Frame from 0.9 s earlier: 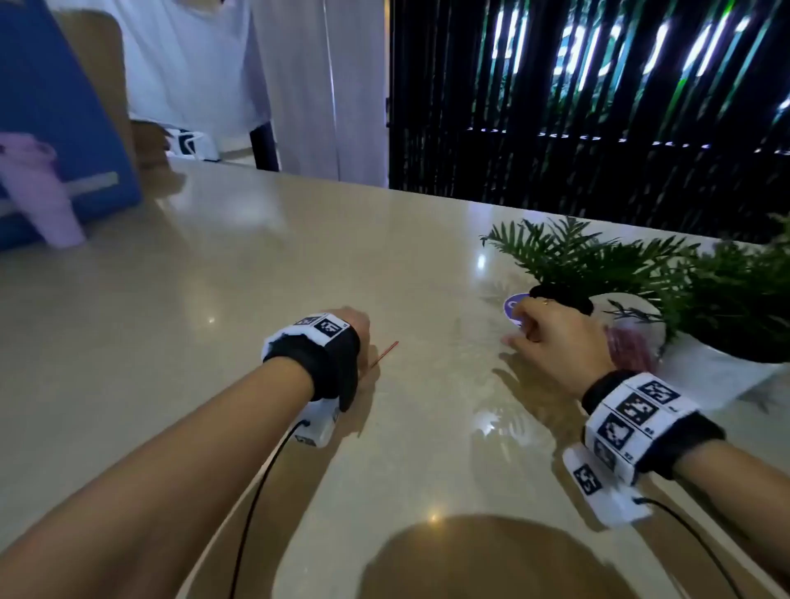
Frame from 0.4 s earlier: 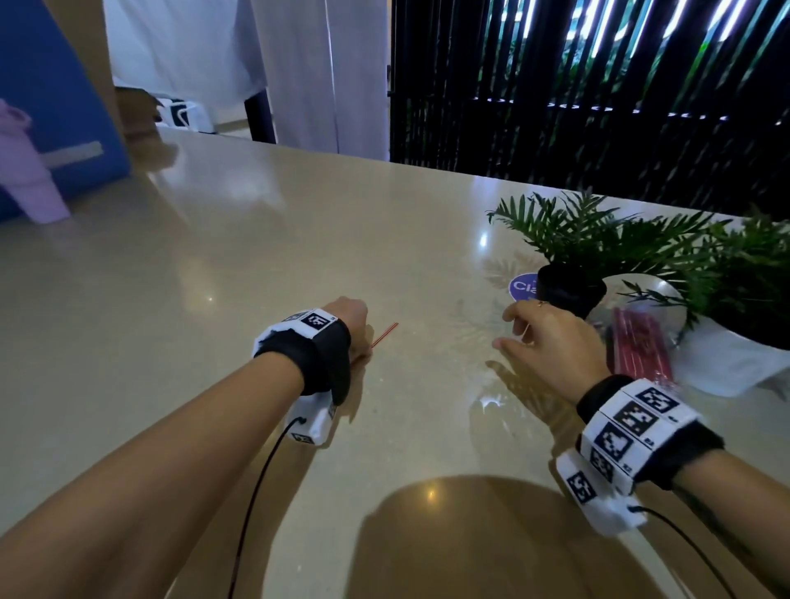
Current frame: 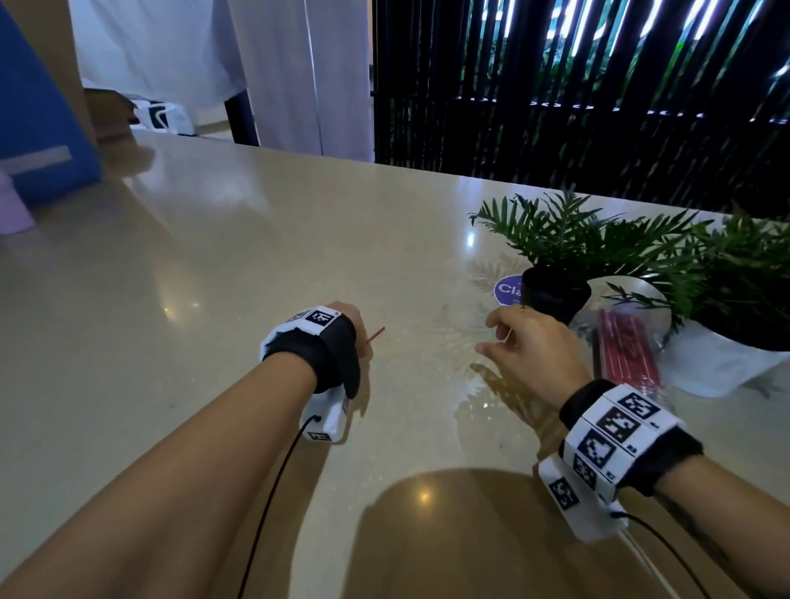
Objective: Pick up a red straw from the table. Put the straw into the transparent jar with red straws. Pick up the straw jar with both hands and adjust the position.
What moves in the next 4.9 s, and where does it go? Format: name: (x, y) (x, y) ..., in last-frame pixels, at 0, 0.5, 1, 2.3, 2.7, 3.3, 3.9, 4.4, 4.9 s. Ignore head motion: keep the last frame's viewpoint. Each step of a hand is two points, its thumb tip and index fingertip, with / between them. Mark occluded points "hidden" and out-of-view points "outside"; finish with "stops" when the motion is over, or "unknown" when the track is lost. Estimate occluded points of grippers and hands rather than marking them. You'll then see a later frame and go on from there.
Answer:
red straw: (365, 343) (464, 320) (635, 319) outside outside hidden hidden hidden hidden
transparent jar with red straws: (627, 356) (627, 356) (627, 356) (717, 359) (739, 387) (745, 364) (728, 358) (653, 342) (658, 344)
left hand: (358, 370)/(346, 353) (463, 327)/(460, 329) (566, 313)/(575, 318) (689, 405)/(687, 326) (713, 420)/(720, 327) (724, 395)/(726, 308) (695, 375)/(648, 284) (646, 349)/(627, 306) (650, 343)/(596, 275)
right hand: (476, 340)/(484, 324) (515, 309)/(514, 307) (630, 310)/(630, 309) outside outside outside (660, 394)/(720, 325) (621, 365)/(659, 310) (631, 374)/(712, 309)

